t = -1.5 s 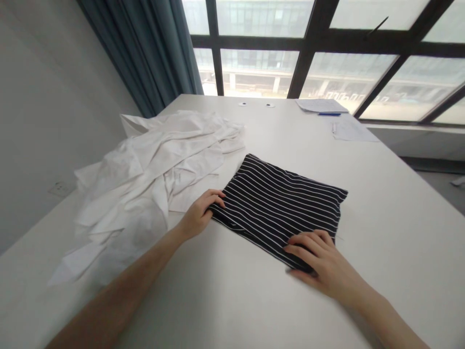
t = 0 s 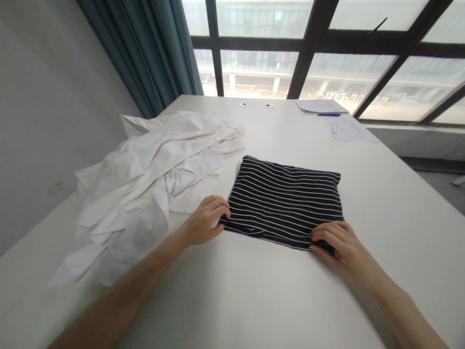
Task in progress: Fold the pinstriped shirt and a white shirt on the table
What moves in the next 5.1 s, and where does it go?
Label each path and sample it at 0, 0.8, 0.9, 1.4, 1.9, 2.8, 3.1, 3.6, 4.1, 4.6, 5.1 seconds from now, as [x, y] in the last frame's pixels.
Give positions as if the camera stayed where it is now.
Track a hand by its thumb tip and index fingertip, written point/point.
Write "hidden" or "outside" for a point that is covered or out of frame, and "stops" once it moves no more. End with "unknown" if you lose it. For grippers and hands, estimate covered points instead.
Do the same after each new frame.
left hand: [219, 220]/[228, 220] [226, 212]/[223, 219] [224, 208]/[224, 211] [225, 214]/[229, 210] [225, 216]/[230, 214] [233, 228]/[241, 226] [232, 227]/[238, 228] [233, 229]/[240, 229] [227, 211]/[235, 202] stops
right hand: [314, 243]/[312, 242] [329, 237]/[317, 231] [330, 235]/[320, 229] [327, 224]/[329, 207] [326, 226]/[324, 209] [329, 223]/[328, 210] [331, 222]/[329, 210] stops

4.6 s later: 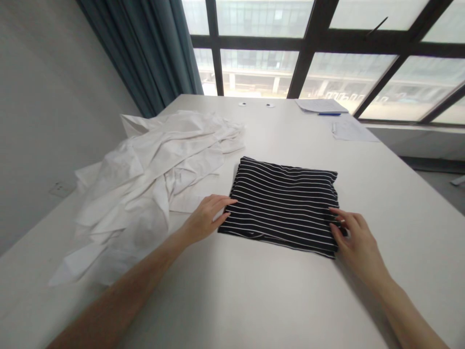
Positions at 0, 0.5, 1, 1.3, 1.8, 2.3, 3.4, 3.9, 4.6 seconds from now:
black pinstriped shirt: [283, 204] [281, 204] [278, 208] [278, 208] [278, 211] stops

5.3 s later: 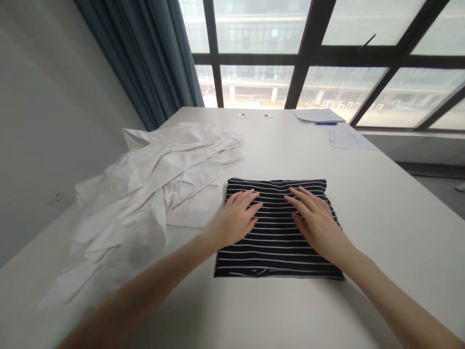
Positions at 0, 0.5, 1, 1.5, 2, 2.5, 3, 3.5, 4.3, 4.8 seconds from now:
black pinstriped shirt: [278, 225] [280, 225] [278, 225] [281, 242] [280, 247] [281, 247] [281, 247] [282, 250] stops
left hand: [256, 217]/[263, 205] [254, 216]/[257, 197] [230, 184]/[242, 177] [226, 189]/[240, 188] [265, 203]/[263, 189] [254, 208]/[251, 187] [238, 198]/[234, 184] [235, 198]/[235, 182] [233, 196]/[234, 186] [239, 197]/[237, 192]
right hand: [295, 213]/[283, 198] [290, 212]/[286, 197] [291, 185]/[285, 179] [280, 206]/[273, 194] [278, 196]/[266, 191] [282, 202]/[281, 190] [314, 195]/[312, 193] [321, 193]/[321, 192] [316, 197]/[315, 190] [319, 200]/[322, 197]

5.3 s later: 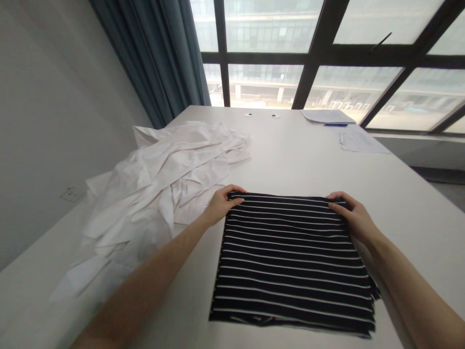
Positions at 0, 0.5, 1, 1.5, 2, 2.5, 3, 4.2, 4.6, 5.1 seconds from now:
left hand: [245, 201]/[245, 193] [247, 200]/[246, 193] [245, 203]/[248, 194] [242, 200]/[248, 191] [236, 199]/[247, 189] [264, 227]/[270, 208] [264, 225]/[268, 204] [265, 322]/[264, 287] [240, 300]/[249, 306] [221, 317]/[232, 325]
right hand: [327, 204]/[329, 200] [325, 206]/[325, 196] [325, 207]/[324, 196] [337, 197]/[339, 195] [306, 210]/[298, 196] [306, 210]/[302, 194] [300, 215]/[297, 192] [299, 303]/[296, 295] [318, 305]/[311, 303] [311, 326]/[313, 328]

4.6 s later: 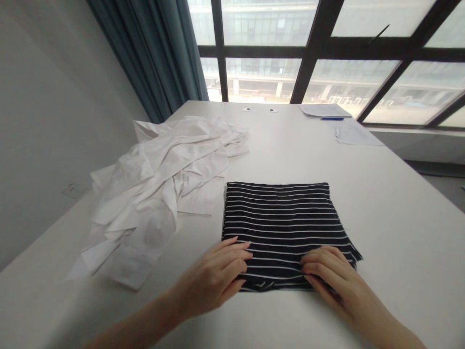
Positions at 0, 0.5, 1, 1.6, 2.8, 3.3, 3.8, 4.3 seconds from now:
black pinstriped shirt: [284, 233] [285, 240] [285, 242] [285, 244] [284, 245] [285, 246] [283, 236] [282, 234]
left hand: [239, 273]/[247, 277] [223, 290]/[232, 296] [241, 289]/[242, 291] [222, 199]/[234, 187] [258, 219]/[264, 204] [257, 235]/[262, 209] [257, 226]/[261, 203] [255, 228]/[259, 203]
right hand: [308, 276]/[302, 274] [302, 295]/[304, 298] [298, 264]/[304, 277] [262, 275]/[251, 248] [277, 216]/[270, 202] [306, 235]/[301, 211] [279, 205]/[273, 194] [299, 207]/[298, 188]

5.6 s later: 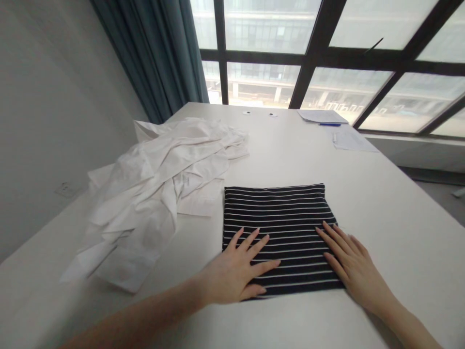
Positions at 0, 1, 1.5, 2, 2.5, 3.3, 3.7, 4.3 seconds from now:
black pinstriped shirt: [282, 238] [283, 240] [285, 250] [281, 253] [283, 253] [285, 254] [286, 254] [280, 241]
left hand: [264, 291]/[281, 263] [228, 193]/[239, 186] [229, 198]/[241, 191] [232, 194]/[238, 192] [231, 189]/[243, 193] [238, 200]/[240, 197] [238, 211]/[240, 204] [233, 197]/[237, 192]
right hand: [326, 254]/[318, 229] [310, 184]/[307, 184] [305, 192]/[302, 193] [306, 192]/[310, 204] [310, 192]/[313, 201] [313, 198]/[312, 199] [317, 203]/[313, 201] [315, 199]/[314, 195]

